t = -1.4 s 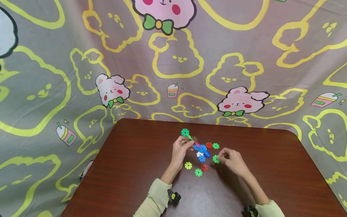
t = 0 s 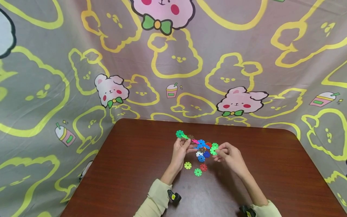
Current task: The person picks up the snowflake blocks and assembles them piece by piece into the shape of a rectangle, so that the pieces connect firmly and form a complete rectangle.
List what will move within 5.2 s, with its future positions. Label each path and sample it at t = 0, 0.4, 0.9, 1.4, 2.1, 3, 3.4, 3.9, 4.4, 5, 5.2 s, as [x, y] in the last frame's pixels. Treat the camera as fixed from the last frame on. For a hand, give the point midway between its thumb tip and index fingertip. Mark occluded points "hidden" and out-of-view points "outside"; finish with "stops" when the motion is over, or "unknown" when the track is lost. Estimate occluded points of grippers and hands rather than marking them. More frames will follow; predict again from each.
green snowflake block: [214, 151] [213, 150] [213, 150] [212, 150] [212, 151] [211, 151] [211, 152] [212, 153] [216, 147] [202, 157] [199, 159]
right hand: [217, 150] [217, 150] [217, 150] [215, 150] [216, 151] [213, 150] [214, 151] [215, 151] [220, 147] [204, 158] [201, 159]

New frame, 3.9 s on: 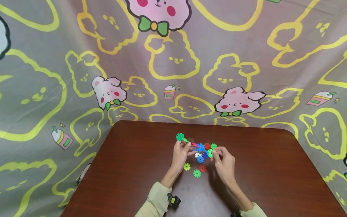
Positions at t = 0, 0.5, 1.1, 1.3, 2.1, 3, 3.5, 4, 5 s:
green snowflake block: [210, 154] [215, 147] [201, 158] [198, 160] [193, 163] stops
right hand: [213, 152] [218, 148] [203, 159] [200, 161] [204, 160] [202, 169] stops

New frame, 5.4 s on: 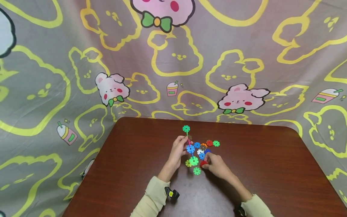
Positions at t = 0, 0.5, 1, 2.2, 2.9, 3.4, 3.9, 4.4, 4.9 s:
multicolored snowflake block assembly: [189, 143] [189, 147] [192, 150] [196, 153] [195, 152] [196, 151] [197, 151] [198, 152] [195, 154]
green snowflake block: [194, 161] [185, 165] [185, 167] [188, 171] [189, 170] [191, 170] [191, 170] [196, 172] [195, 174]
red snowflake block: [203, 165] [210, 147] [209, 144] [208, 141] [206, 140] [207, 141] [207, 140] [207, 139] [202, 139]
left hand: [188, 139] [191, 135] [197, 139] [200, 141] [199, 141] [198, 139] [200, 140] [202, 141] [196, 140]
right hand: [204, 165] [211, 148] [211, 142] [208, 141] [207, 141] [209, 139] [208, 139] stops

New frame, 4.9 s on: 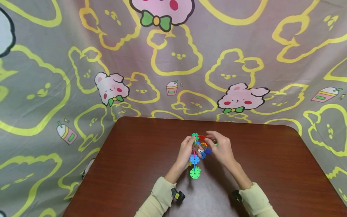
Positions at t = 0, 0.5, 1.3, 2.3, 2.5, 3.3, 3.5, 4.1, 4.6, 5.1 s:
orange-red snowflake block: hidden [209, 142] [208, 142] [208, 142] [208, 141] [206, 141] [205, 141] [202, 139] stops
right hand: [206, 137] [215, 140] [210, 141] [209, 139] [209, 138] [207, 137] [207, 137] [218, 135] [217, 142] [217, 143]

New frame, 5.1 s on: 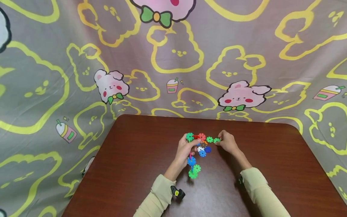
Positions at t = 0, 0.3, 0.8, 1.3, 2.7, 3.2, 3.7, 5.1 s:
green snowflake block: [216, 140] [216, 139] [216, 139] [215, 139] [211, 140] [209, 138] [206, 137] [205, 137]
left hand: [198, 139] [198, 139] [200, 140] [201, 140] [205, 143] [202, 141] [199, 139] [197, 139]

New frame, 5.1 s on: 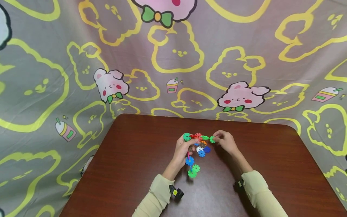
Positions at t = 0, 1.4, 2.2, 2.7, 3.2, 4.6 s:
left hand: [197, 139] [198, 139] [202, 142] stops

